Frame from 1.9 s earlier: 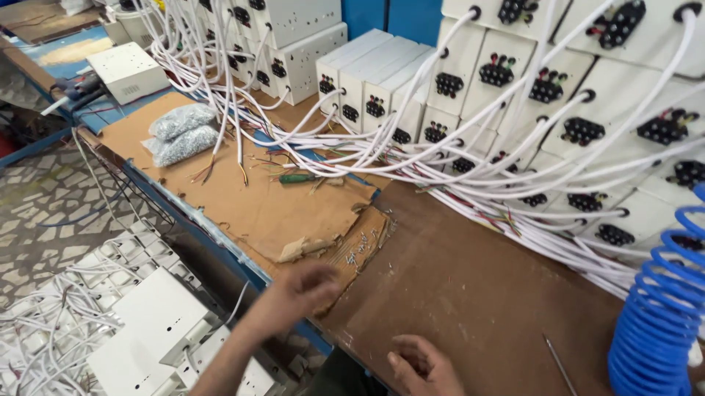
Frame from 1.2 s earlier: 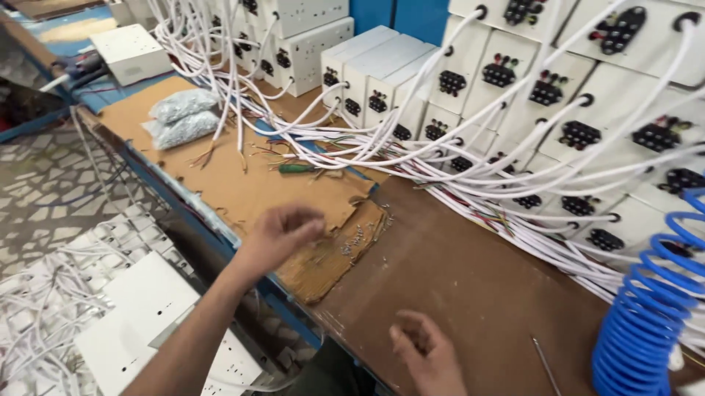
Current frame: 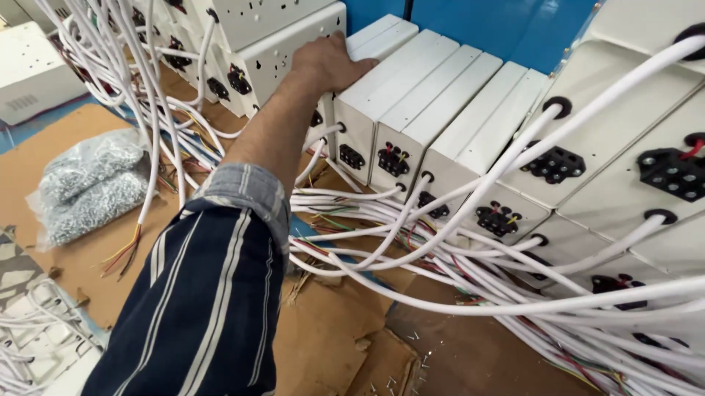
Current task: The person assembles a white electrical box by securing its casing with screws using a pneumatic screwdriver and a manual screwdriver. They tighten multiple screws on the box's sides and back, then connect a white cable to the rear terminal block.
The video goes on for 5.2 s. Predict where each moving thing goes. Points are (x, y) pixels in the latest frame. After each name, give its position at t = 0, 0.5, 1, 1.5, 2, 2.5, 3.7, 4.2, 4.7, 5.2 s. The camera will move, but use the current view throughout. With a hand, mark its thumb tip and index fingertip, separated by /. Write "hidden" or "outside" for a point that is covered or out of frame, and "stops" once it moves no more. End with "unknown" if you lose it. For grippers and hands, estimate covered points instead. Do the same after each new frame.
white electrical box with cable: (361, 49) (370, 53) (331, 82) (75, 96) hidden hidden hidden hidden hidden hidden
left hand: (374, 69)/(337, 43) (356, 80)/(342, 50) (329, 89)/(286, 52) (58, 52)/outside unknown

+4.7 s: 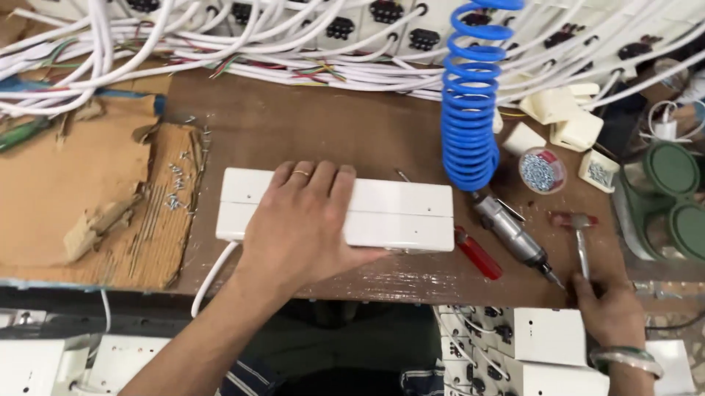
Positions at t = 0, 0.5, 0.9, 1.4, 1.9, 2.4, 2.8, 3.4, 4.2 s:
red-headed mallet: (582, 255) (480, 149) (107, 124) (126, 132) (207, 78) (506, 159) (504, 163) (463, 99) (337, 111)
left hand: (386, 259)/(338, 170) (382, 264)/(340, 182) (369, 260)/(329, 179) (370, 260)/(328, 178) (372, 259)/(329, 177) (415, 261)/(371, 178) (413, 261)/(374, 175) (386, 266)/(336, 194) (380, 265)/(340, 181)
right hand: (578, 279)/(593, 291) (501, 182)/(516, 166) (211, 103)/(194, 62) (252, 84)/(215, 74) (294, 100)/(283, 54) (530, 178)/(533, 155) (526, 182)/(536, 160) (503, 146)/(505, 130) (376, 145)/(366, 111)

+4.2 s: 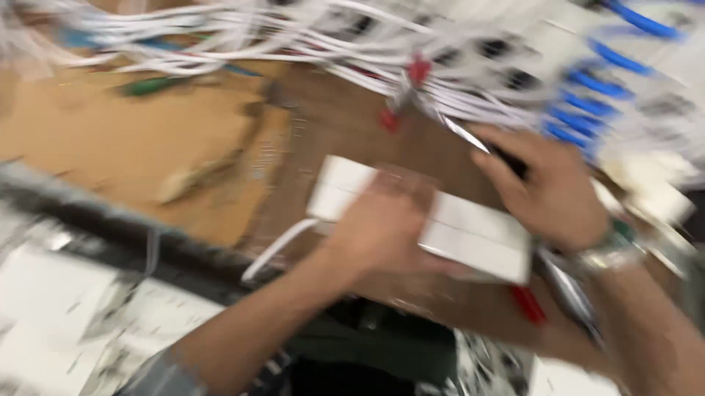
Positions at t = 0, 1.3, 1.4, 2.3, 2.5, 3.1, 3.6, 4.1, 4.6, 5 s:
white electrical box with cable: (419, 222) (435, 226) stops
red-headed mallet: (449, 124) hidden hidden (692, 321) stops
silver pneumatic screwdriver with blue coiled hose: (571, 291) (578, 260) (586, 264) outside outside outside outside outside outside outside
left hand: (457, 274)/(430, 188) (411, 314)/(404, 286) (401, 304)/(391, 281) (648, 269)/(649, 261) (628, 229)/(624, 232) (658, 214)/(659, 206) (558, 263)/(566, 262) (464, 302)/(474, 299) (470, 305)/(482, 301) (478, 312)/(489, 302)
right hand: (479, 163)/(477, 130) (563, 267)/(574, 254) (558, 279)/(566, 271) outside outside outside outside outside/(689, 334) outside/(702, 324) outside

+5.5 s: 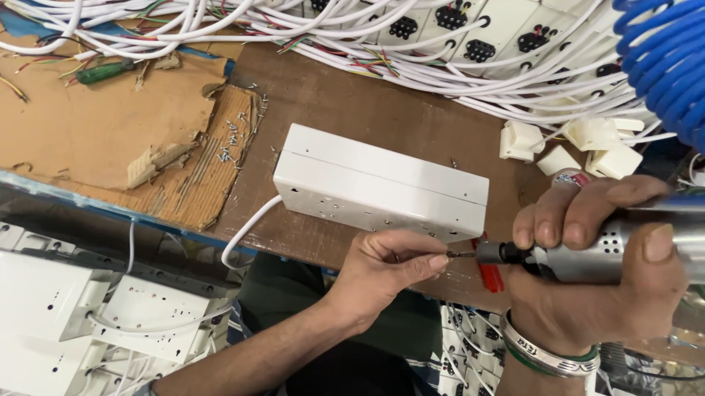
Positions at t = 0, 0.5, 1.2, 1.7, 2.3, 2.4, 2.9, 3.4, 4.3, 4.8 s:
white electrical box with cable: (381, 184) (381, 184) (372, 176) stops
silver pneumatic screwdriver with blue coiled hose: (611, 247) (634, 194) (600, 129) (594, 129) (591, 136) (590, 135) (586, 141) (579, 139) (583, 143) (582, 146)
small silver screw: (447, 254) (475, 213) (465, 191) hidden hidden hidden hidden hidden hidden hidden
left hand: (434, 263)/(442, 247) (469, 223)/(472, 211) (458, 204)/(455, 193) (460, 202)/(458, 193) (456, 206)/(456, 194) (455, 207)/(455, 195) (455, 207)/(454, 196) (456, 205)/(454, 194) (455, 239)/(451, 182) (455, 237)/(452, 179)
right hand: (652, 242)/(607, 224) (648, 176)/(614, 154) (551, 123)/(549, 115) (519, 135)/(531, 117) (517, 145)/(521, 136) (516, 144)/(518, 127) (517, 145)/(529, 131) (506, 143)/(514, 116) (509, 145)/(529, 120) (510, 145)/(529, 128)

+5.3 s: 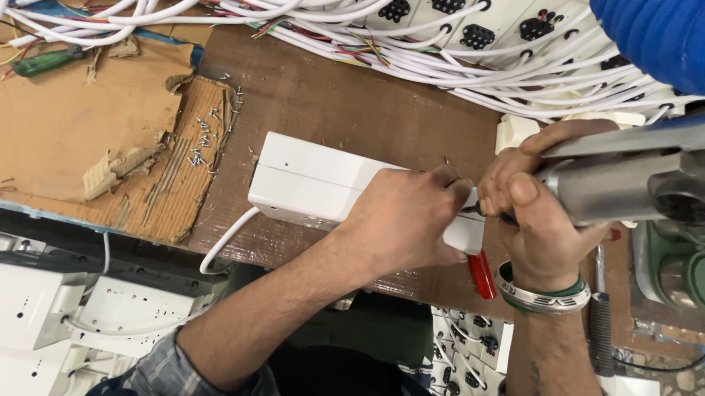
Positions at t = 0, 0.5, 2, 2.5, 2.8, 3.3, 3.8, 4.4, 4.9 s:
white electrical box with cable: (361, 192) (362, 194) (388, 191) stops
silver pneumatic screwdriver with blue coiled hose: (608, 185) (614, 182) (464, 274) (400, 277) (390, 269) (394, 248) (387, 231) (341, 86) (325, 54)
small silver screw: hidden hidden hidden (270, 284) (286, 280) (288, 274) (288, 268) (261, 173) (261, 165)
left hand: (451, 255)/(452, 196) (453, 258)/(454, 194) (259, 306)/(266, 286) (256, 285)/(274, 261) (267, 286)/(282, 259) (272, 283)/(280, 255) (275, 279)/(274, 249) (272, 174)/(208, 126) (278, 167)/(215, 117)
right hand: (513, 178)/(533, 150) (530, 176)/(556, 153) (406, 250)/(477, 201) (365, 271)/(373, 237) (357, 266)/(364, 231) (365, 246)/(363, 214) (368, 224)/(366, 194) (300, 78)/(307, 27) (278, 54)/(293, 22)

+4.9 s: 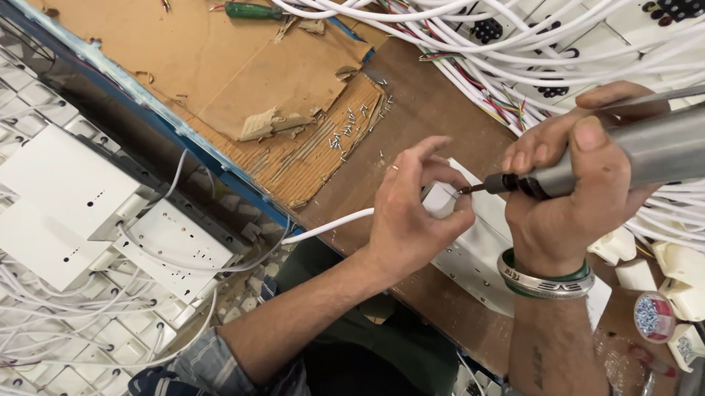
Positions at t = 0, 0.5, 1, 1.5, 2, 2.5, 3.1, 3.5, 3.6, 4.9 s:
white electrical box with cable: (493, 244) (493, 244) (493, 244) (493, 244) (493, 244) (493, 244) (493, 244) (493, 244) (493, 244) (461, 278)
silver pneumatic screwdriver with blue coiled hose: (628, 148) (620, 144) (614, 129) (610, 124) (614, 129) (613, 130) (628, 140) (626, 129) (634, 125) (583, 333)
left hand: (464, 199)/(446, 140) (466, 195)/(441, 136) (466, 195)/(443, 137) (466, 197)/(443, 140) (466, 195)/(444, 141) (467, 197)/(445, 140) (468, 199)/(448, 141) (476, 203)/(454, 146) (478, 206)/(456, 150) (442, 271)/(416, 195)
right hand: (588, 132)/(595, 107) (544, 129)/(567, 95) (532, 124)/(559, 94) (534, 115)/(567, 70) (536, 117)/(558, 107) (537, 118)/(553, 109) (542, 126)/(571, 116) (525, 130)/(554, 123) (528, 136)/(563, 107) (568, 337)/(602, 336)

